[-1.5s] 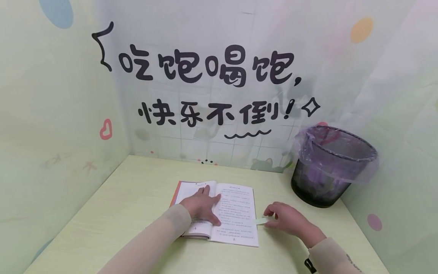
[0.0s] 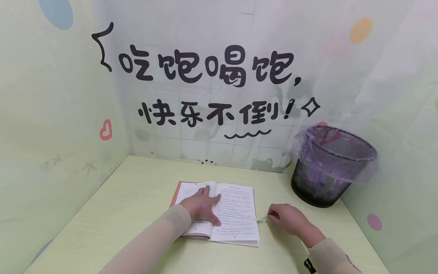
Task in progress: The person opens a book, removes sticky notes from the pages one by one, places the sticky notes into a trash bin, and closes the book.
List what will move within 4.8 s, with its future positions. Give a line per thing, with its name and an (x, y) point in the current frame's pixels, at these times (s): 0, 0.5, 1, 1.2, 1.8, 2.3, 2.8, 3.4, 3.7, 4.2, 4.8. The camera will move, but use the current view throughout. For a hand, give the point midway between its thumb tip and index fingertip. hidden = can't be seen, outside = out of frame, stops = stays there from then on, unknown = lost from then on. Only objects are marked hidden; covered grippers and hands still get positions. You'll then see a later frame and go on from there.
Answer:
orange and white paperback book: hidden hidden hidden hidden hidden hidden hidden (213, 213) (214, 210) (191, 206) (189, 207)
pale green sticky note strip: (264, 219) (270, 212) (288, 175) (307, 151) (339, 141) (340, 142) hidden hidden hidden hidden hidden
right hand: (263, 218) (269, 214) (284, 182) (308, 157) (341, 146) (342, 148) (342, 147) (302, 170) (284, 192) (274, 208) (266, 212)

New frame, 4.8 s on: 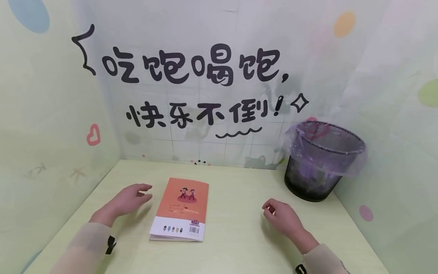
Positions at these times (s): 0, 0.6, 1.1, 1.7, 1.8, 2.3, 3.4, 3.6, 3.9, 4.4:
orange and white paperback book: (181, 209) (181, 209) (181, 209) (183, 211) (186, 211) (206, 214) (233, 219) (233, 219) (238, 219) hidden
left hand: (146, 191) (151, 189) (152, 188) (167, 204) (170, 209) (190, 217) (211, 226) (210, 226) (193, 210) unknown
right hand: (259, 210) (238, 210) (203, 214) (188, 226) (191, 227) (213, 230) (244, 225) (244, 226) (250, 222) unknown

